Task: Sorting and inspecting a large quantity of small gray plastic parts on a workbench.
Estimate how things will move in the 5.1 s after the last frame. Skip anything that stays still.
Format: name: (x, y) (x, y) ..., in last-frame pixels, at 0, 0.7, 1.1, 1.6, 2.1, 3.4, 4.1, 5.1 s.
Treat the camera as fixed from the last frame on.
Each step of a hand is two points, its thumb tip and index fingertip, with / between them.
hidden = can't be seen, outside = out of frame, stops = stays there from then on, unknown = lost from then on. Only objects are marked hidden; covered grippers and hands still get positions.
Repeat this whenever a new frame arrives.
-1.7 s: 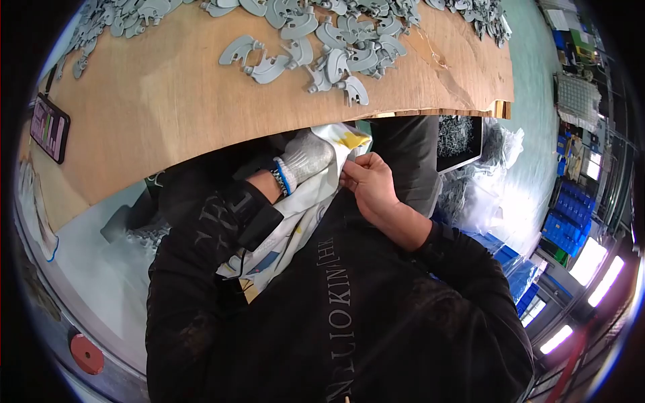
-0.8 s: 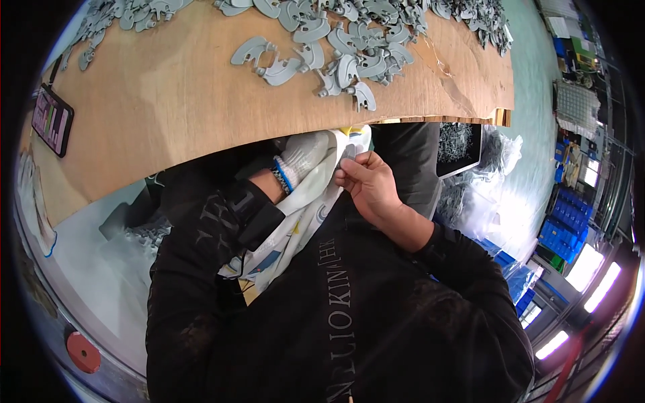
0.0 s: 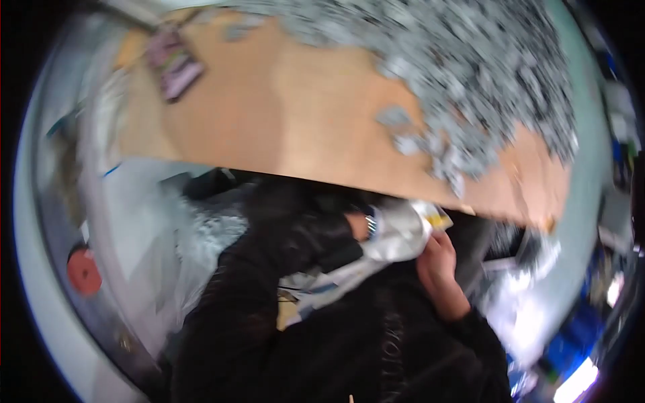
white patterned cloth: (378, 257) (389, 245) (392, 242) (390, 250) (382, 238) (372, 265) (275, 253) (283, 250)
bunch of gray plastic parts: (456, 156) (456, 156) (456, 156) (456, 156) (456, 156) (455, 158) (443, 182) hidden
left hand: (422, 226)/(433, 212) (421, 215)/(419, 208) (422, 221)/(421, 210) (425, 211)/(427, 204) (422, 199)/(432, 201) (396, 278)/(393, 276) (266, 222)/(275, 203) (269, 222)/(278, 201)
right hand: (422, 233)/(421, 228) (424, 222)/(426, 222) (423, 226)/(424, 223) (425, 222)/(427, 223) (437, 228)/(438, 229) (469, 154)/(483, 132) (436, 214)/(446, 193) (443, 179)/(446, 147)

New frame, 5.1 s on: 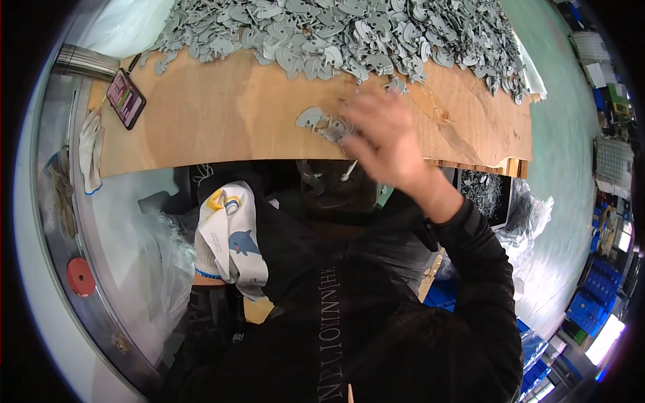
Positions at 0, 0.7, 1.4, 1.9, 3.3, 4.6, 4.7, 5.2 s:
white patterned cloth: (235, 234) (234, 235) (234, 234) (234, 233) (234, 233) (313, 219) (318, 241) (343, 247)
bunch of gray plastic parts: hidden hidden hidden hidden hidden (337, 109) (338, 110) (378, 140)
left hand: (218, 209)/(226, 192) (216, 207)/(226, 192) (219, 208)/(229, 196) (217, 207)/(228, 194) (224, 211)/(227, 195) (343, 209)/(339, 211) (368, 219)/(370, 221) (374, 248)/(383, 245)
right hand: (352, 138)/(342, 106) (399, 148)/(395, 121) (347, 168)/(343, 135) (367, 114)/(366, 81) (372, 166)/(384, 121) (340, 130)/(338, 89) (345, 133)/(341, 95) (378, 157)/(376, 131)

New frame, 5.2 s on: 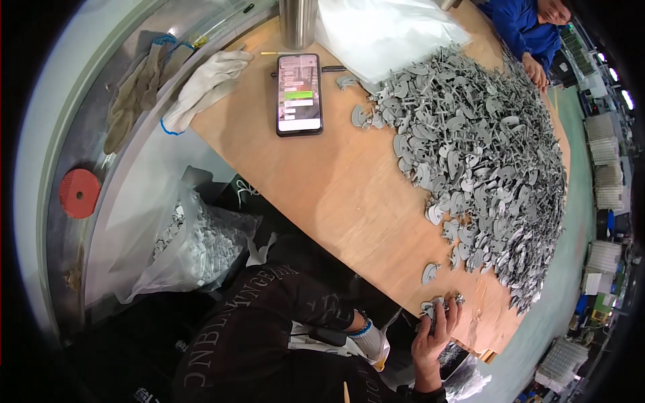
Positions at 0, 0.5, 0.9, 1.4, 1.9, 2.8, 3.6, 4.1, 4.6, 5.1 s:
white patterned cloth: (341, 347) (340, 345) (343, 345) (343, 347) (350, 347) (362, 345) (365, 346) (368, 345) (368, 347) (363, 347)
bunch of gray plastic parts: (437, 308) (427, 322) hidden hidden hidden hidden hidden hidden hidden hidden
left hand: (367, 362)/(372, 362) (371, 361)/(374, 361) (372, 362)/(373, 363) (376, 357)/(379, 358) (371, 362)/(373, 358) (380, 347)/(383, 341) (387, 339)/(390, 331) (391, 332)/(393, 324) (380, 323)/(382, 314) (396, 330)/(398, 321)
right hand: (428, 318)/(440, 303) (415, 336)/(432, 321) (416, 297)/(440, 270) (407, 329)/(426, 310) (416, 292)/(423, 282) (313, 171)/(320, 156) (317, 144)/(326, 129) (304, 111)/(320, 92) (316, 151)/(328, 124) (430, 200)/(449, 167)

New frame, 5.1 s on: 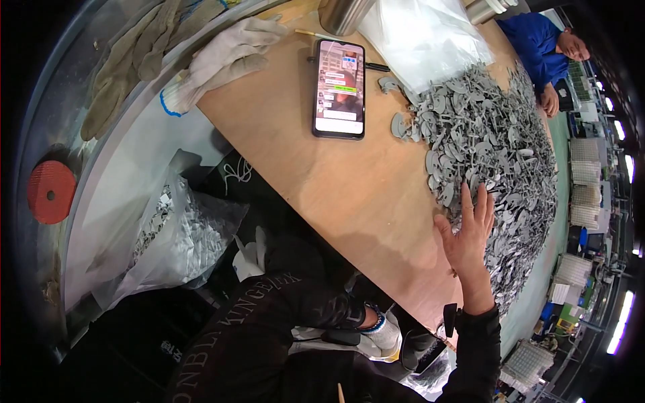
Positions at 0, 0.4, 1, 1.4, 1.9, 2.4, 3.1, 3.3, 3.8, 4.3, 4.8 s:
white patterned cloth: (353, 346) (350, 345) (346, 345) (346, 345) (345, 345) (343, 346) (303, 324) (304, 321) (324, 343) stops
left hand: (385, 329)/(387, 321) (376, 338)/(379, 328) (364, 331)/(368, 321) (371, 330)/(376, 323) (368, 334)/(372, 328) (369, 331)/(376, 323) (366, 300)/(366, 298) (365, 289)/(369, 278) (355, 320)/(350, 309) (277, 67)/(280, 81) (312, 78)/(314, 89)
right hand: (442, 215)/(465, 187) (457, 228)/(478, 206) (470, 253)/(481, 235) (463, 271)/(481, 254) (461, 281)/(480, 264) (464, 285)/(482, 269) (447, 339)/(457, 336) (429, 339)/(438, 337) (433, 332)/(442, 326) (404, 268)/(406, 247) (350, 84)/(343, 93)

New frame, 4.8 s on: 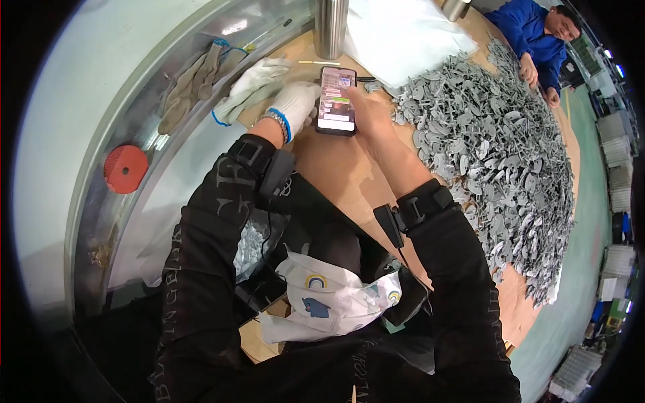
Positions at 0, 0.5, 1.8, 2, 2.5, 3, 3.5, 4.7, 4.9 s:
black smartphone: (337, 101) (402, 187) (436, 318) (437, 320) (437, 322) (436, 323) (438, 324) stops
left hand: (317, 93)/(321, 101) (375, 169)/(381, 165) (422, 306)/(426, 299) (423, 307)/(426, 300) (425, 308)/(428, 303) (425, 310)/(427, 305) (425, 312)/(428, 308) (425, 316)/(430, 310) (427, 319)/(432, 313)
right hand: (345, 92)/(346, 102) (401, 213)/(413, 182) (401, 336)/(439, 297) (401, 336)/(440, 299) (407, 336)/(439, 303) (415, 333)/(435, 304) (415, 335)/(434, 306) (412, 333)/(431, 311) (412, 328)/(428, 312)

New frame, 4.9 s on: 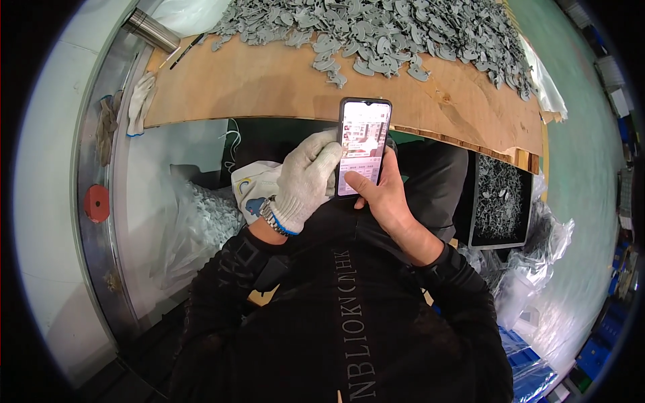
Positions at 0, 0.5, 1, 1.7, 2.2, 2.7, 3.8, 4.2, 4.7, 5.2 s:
right hand: (347, 174)/(362, 150) (356, 182)/(363, 140) (360, 182)/(363, 139) (349, 174)/(363, 151) (354, 181)/(360, 147) (349, 180)/(363, 149) (353, 182)/(363, 142) (358, 183)/(365, 144) (355, 179)/(363, 146) (361, 177)/(362, 144)

